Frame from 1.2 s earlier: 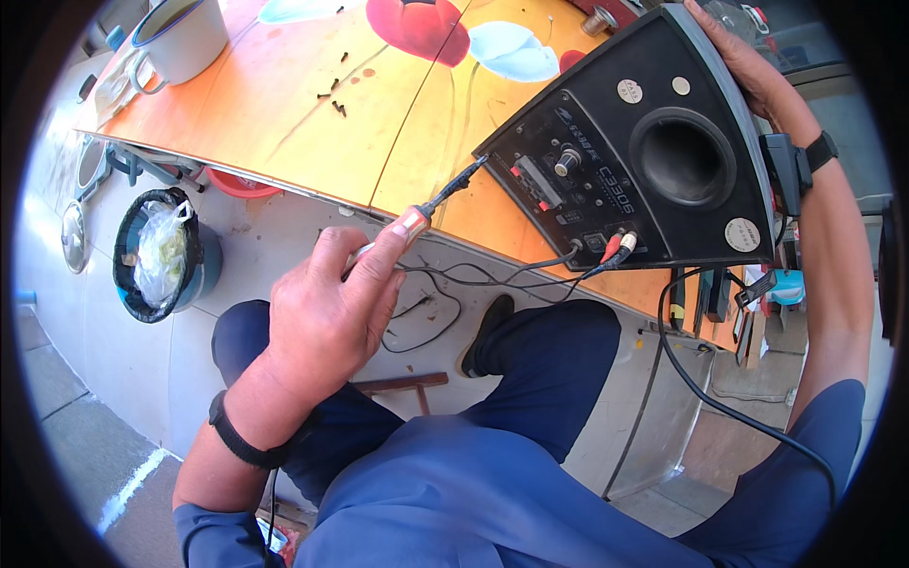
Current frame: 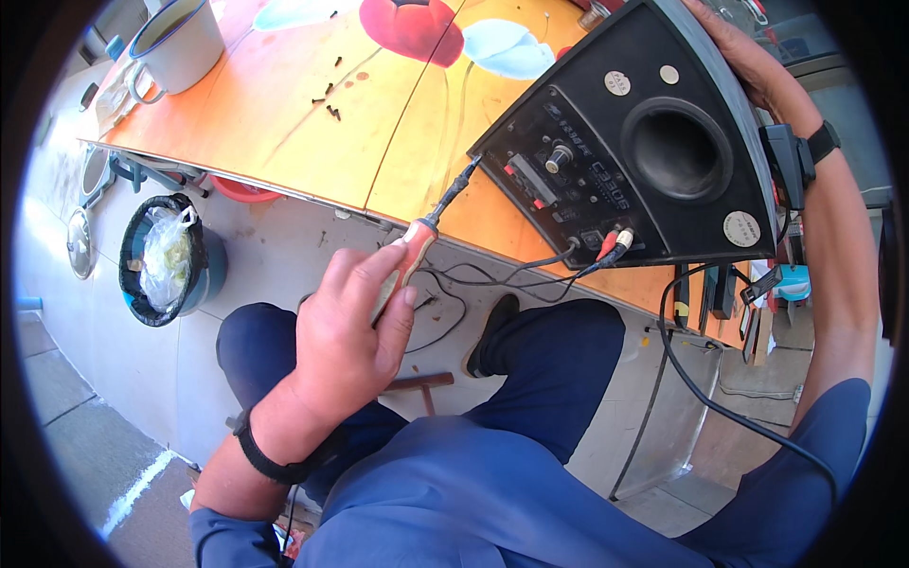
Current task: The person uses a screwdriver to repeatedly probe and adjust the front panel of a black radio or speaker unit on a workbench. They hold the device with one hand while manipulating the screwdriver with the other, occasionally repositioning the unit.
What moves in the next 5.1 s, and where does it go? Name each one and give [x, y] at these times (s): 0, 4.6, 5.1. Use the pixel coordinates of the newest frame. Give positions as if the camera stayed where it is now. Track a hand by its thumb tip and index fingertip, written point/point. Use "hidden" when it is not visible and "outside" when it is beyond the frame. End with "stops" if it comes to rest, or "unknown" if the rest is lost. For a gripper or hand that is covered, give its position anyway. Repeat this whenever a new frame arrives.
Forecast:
screwdriver with stars-and-stripes handle: [423, 234] [396, 230] [403, 238]
left hand: [402, 281]/[404, 232] [360, 274]/[335, 239] [372, 282]/[348, 246]

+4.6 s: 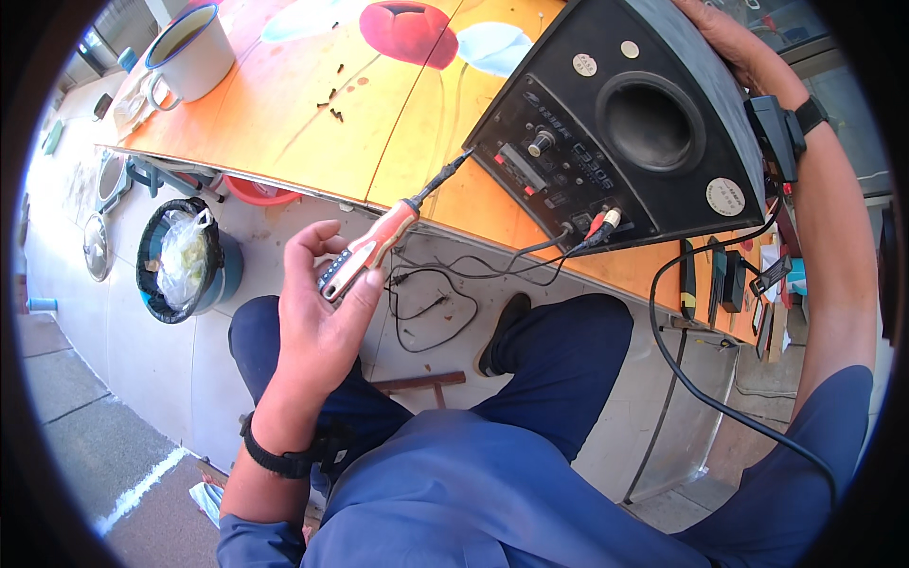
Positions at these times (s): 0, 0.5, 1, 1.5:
black speaker unit: [619, 128] [618, 125] [619, 122] [605, 114]
right hand: outside/[642, 4] outside/[643, 5] outside/[646, 3] outside

